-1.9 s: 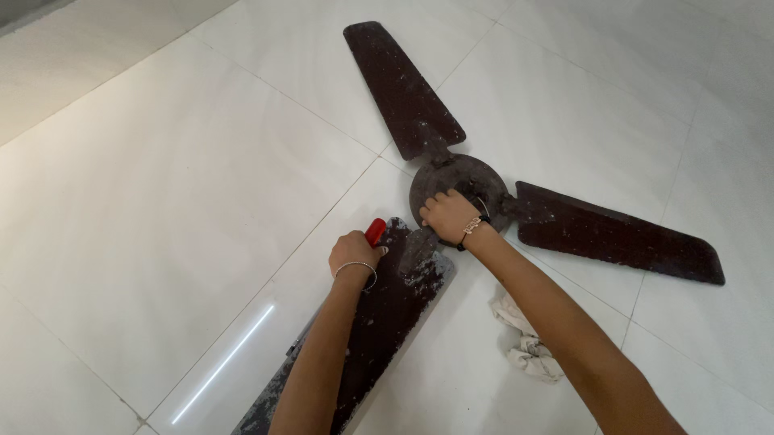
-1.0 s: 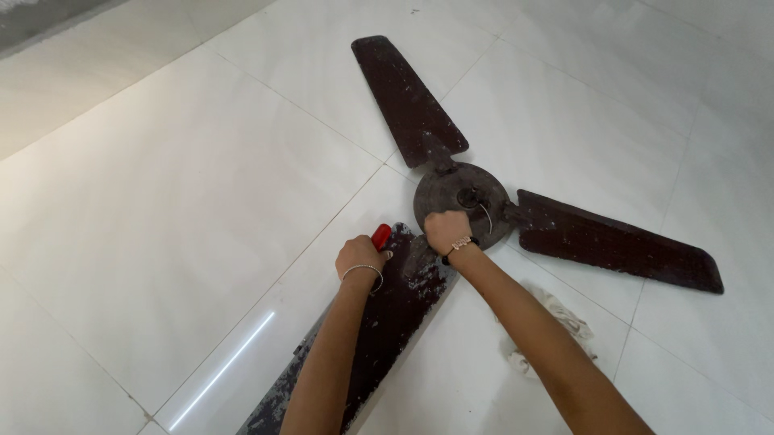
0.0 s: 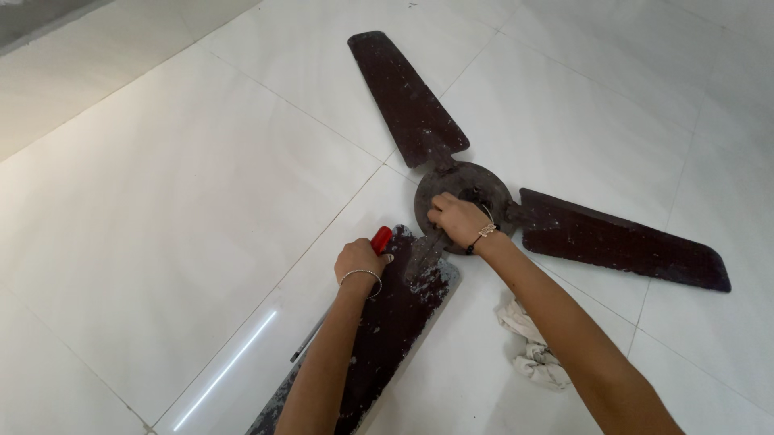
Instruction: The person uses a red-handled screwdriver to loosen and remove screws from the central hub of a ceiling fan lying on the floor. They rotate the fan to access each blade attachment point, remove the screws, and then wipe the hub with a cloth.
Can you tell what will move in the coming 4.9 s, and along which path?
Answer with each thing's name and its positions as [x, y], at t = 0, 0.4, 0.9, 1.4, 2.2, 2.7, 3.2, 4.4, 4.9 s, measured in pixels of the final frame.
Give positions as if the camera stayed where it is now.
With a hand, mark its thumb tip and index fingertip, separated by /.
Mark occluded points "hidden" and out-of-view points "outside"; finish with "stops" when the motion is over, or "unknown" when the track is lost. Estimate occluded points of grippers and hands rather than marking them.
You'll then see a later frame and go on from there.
red-handled screwdriver: [379, 242] [379, 241] [389, 259] [390, 246] [389, 240] stops
fan blade with peeling paint: [371, 341] [371, 340] [405, 343] [386, 339] [372, 333] stops
left hand: [392, 259]/[370, 257] [392, 260]/[371, 260] [404, 277]/[381, 278] [400, 265]/[380, 261] [396, 259]/[376, 256] stops

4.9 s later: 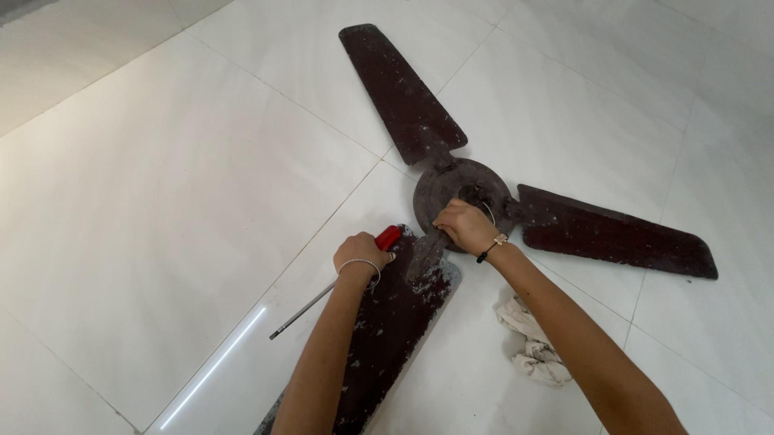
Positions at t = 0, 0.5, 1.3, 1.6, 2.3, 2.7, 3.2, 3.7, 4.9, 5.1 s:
red-handled screwdriver: [386, 239] [385, 240] [384, 241] [386, 241] [385, 240] [385, 240] [381, 236] [451, 137] [481, 164] [482, 162]
fan blade with peeling paint: [368, 341] [367, 341] [365, 341] [364, 342] [363, 343] [363, 343] [365, 343] [320, 392] stops
left hand: [394, 260]/[374, 255] [393, 260]/[372, 256] [394, 260]/[373, 256] [394, 261]/[373, 256] [393, 260]/[372, 256] [392, 261]/[372, 256] [393, 259]/[371, 255] [459, 134]/[463, 132] [493, 182]/[487, 154] [493, 183]/[486, 155]
right hand: [439, 227]/[437, 225] [441, 228]/[436, 225] [441, 229]/[433, 225] [434, 229]/[440, 225] [441, 227]/[435, 227] [436, 230]/[437, 226] [434, 235]/[436, 219] [436, 192]/[437, 185] [467, 179]/[469, 177] [465, 179]/[469, 173]

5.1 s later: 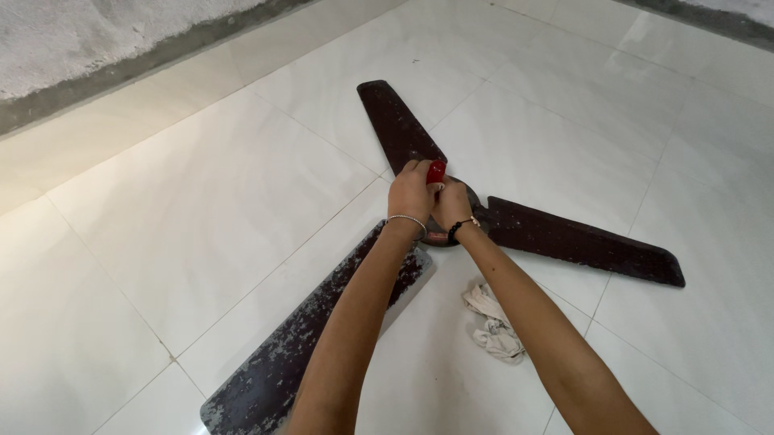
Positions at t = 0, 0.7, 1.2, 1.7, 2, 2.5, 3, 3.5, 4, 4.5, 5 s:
red-handled screwdriver: [435, 174] [434, 171] [434, 171] [431, 166] [426, 163] [420, 163] [415, 168] [412, 168] [414, 172] [419, 170] [420, 168]
left hand: [438, 187]/[431, 165] [442, 179]/[431, 163] [434, 179]/[427, 164] [430, 167]/[427, 152] [418, 166]/[414, 145] [412, 171]/[407, 139] [419, 171]/[404, 131] [412, 166]/[392, 125] [417, 176]/[400, 137] [420, 179]/[412, 151] [415, 175]/[417, 158]
right hand: [427, 190]/[433, 187] [427, 190]/[432, 187] [428, 184]/[429, 172] [433, 177]/[433, 166] [422, 174]/[423, 151] [414, 168]/[421, 152] [416, 168]/[412, 159] [410, 171]/[417, 161] stops

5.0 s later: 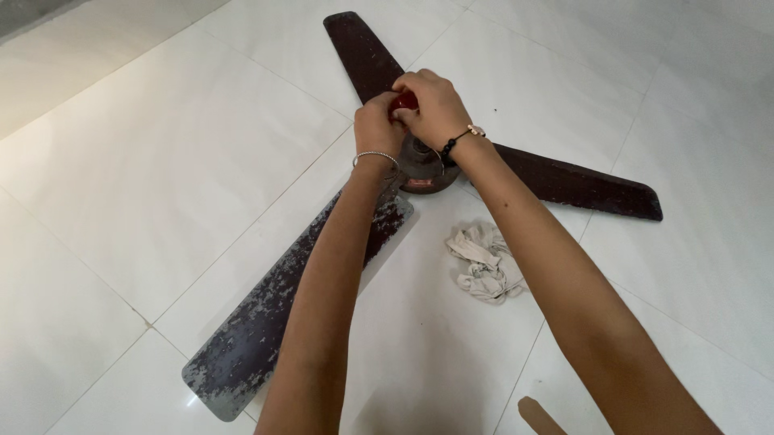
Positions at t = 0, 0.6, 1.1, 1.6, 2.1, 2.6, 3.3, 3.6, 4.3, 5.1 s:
red-handled screwdriver: [403, 105] [396, 109] [396, 108] [398, 107] [397, 108] [409, 134] hidden hidden [474, 133] [498, 134]
dark brown ceiling fan: [423, 157] [423, 157] [423, 157] [423, 157] [423, 157] [423, 157] [423, 157] [423, 157] [429, 161] [402, 151]
fan blade with peeling paint: [277, 303] [277, 303] [277, 303] [277, 303] [277, 303] [277, 303] [277, 303] [277, 303] [277, 303] [246, 240]
left hand: [398, 115]/[399, 95] [399, 111]/[394, 93] [399, 110]/[395, 94] [400, 109]/[400, 98] [398, 111]/[397, 100] [400, 186]/[374, 149] [411, 140]/[410, 130] [412, 138]/[411, 129] [468, 167]/[472, 121] [420, 195]/[427, 171]
right hand: [396, 109]/[402, 95] [399, 107]/[396, 95] [398, 104]/[404, 98] [400, 104]/[412, 99] [398, 108]/[410, 98] [418, 116]/[419, 114] [420, 133]/[424, 127] [418, 124]/[419, 120] [481, 131]/[497, 125] [508, 141]/[515, 140]

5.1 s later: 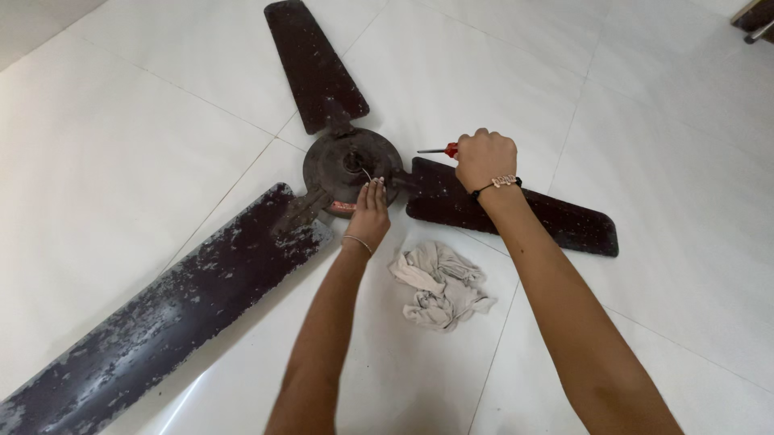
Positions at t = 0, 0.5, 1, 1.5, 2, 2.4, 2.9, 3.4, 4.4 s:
red-handled screwdriver: [452, 150] [466, 159] [464, 190] [478, 210] [466, 221] [441, 239] [413, 172] [399, 164] [386, 157]
fan blade with peeling paint: [169, 312] [153, 240] [164, 177] [159, 168] [159, 168] [183, 120] [177, 134] stops
crumpled white cloth: [438, 285] [438, 285] [438, 285] [379, 306] [301, 327] [237, 395] stops
left hand: [377, 215]/[382, 189] [344, 215]/[359, 193] [329, 211]/[348, 194] [379, 264]/[368, 244] [339, 278]/[332, 261] [348, 256]/[340, 258] [393, 192]/[394, 169] [401, 174]/[406, 157] [398, 173]/[391, 162]
right hand: [463, 156]/[470, 155] [472, 163]/[485, 165] [470, 191]/[481, 190] [482, 209]/[490, 207] [472, 219]/[482, 218] [446, 235]/[467, 236] [420, 167]/[426, 162] [414, 165]/[416, 159] [395, 164]/[394, 154]

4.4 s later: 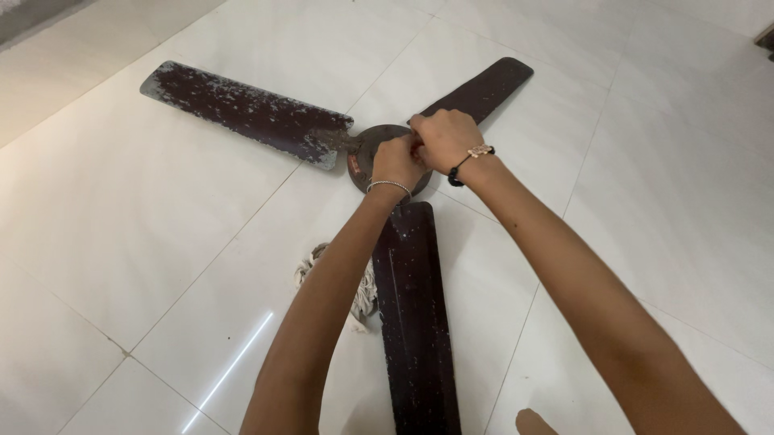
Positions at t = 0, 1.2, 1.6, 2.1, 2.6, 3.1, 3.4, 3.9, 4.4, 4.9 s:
red-handled screwdriver: [417, 143] [416, 121] [415, 120] [416, 122] [406, 120] [414, 127] [418, 122] [404, 123] [406, 124] [413, 124]
left hand: [427, 158]/[421, 148] [422, 137]/[418, 116] [419, 129]/[412, 106] [418, 131]/[402, 84] [410, 124]/[402, 107] [422, 130]/[413, 109] [423, 136]/[415, 124] [405, 132]/[399, 128] [406, 137]/[401, 131] [410, 139]/[411, 125]
right hand: [425, 149]/[425, 140] [414, 126]/[415, 113] [416, 120]/[414, 107] [414, 121]/[415, 117] [405, 122]/[412, 116] [415, 120]/[425, 116] [420, 129]/[419, 124] [405, 130]/[408, 120] [403, 129]/[414, 116] [414, 132]/[415, 116]

